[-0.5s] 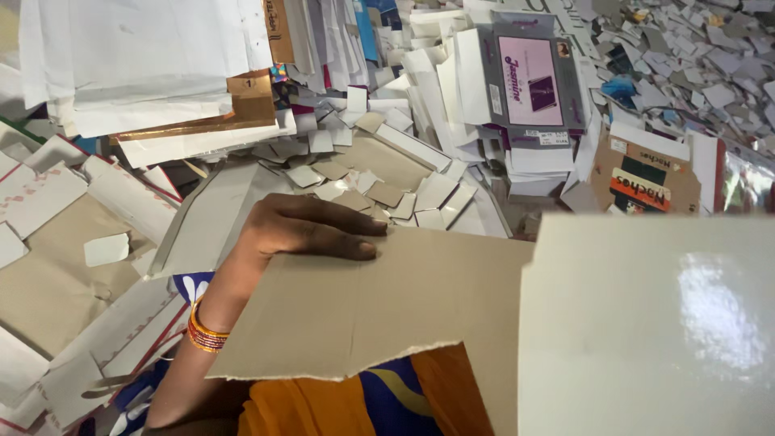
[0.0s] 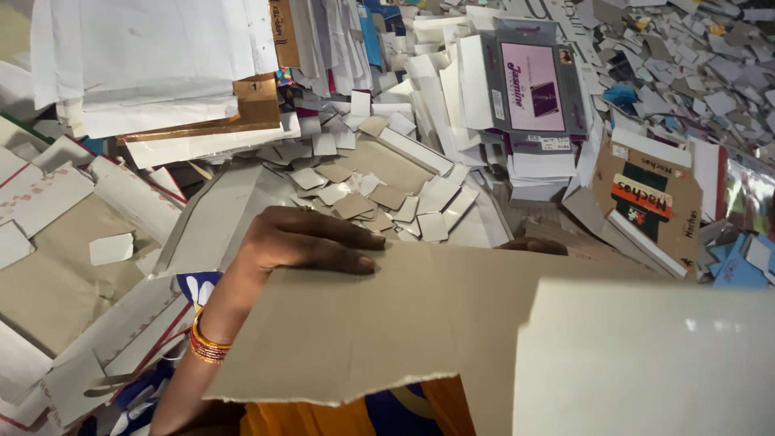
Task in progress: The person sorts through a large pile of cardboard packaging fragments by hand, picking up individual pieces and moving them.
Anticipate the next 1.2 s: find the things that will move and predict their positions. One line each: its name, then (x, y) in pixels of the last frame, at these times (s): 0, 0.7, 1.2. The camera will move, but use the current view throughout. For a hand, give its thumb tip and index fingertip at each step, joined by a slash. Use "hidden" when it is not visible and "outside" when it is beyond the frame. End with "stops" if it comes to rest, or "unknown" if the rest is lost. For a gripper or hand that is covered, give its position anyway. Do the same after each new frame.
flattened grey and pink Jasmine cardboard box: (521, 345) (473, 124) (452, 100)
left hand: (339, 281)/(358, 263) (306, 183)/(284, 150) (355, 197)/(357, 213)
right hand: (526, 250)/(520, 239) (502, 229)/(517, 226) (499, 228)/(517, 220)

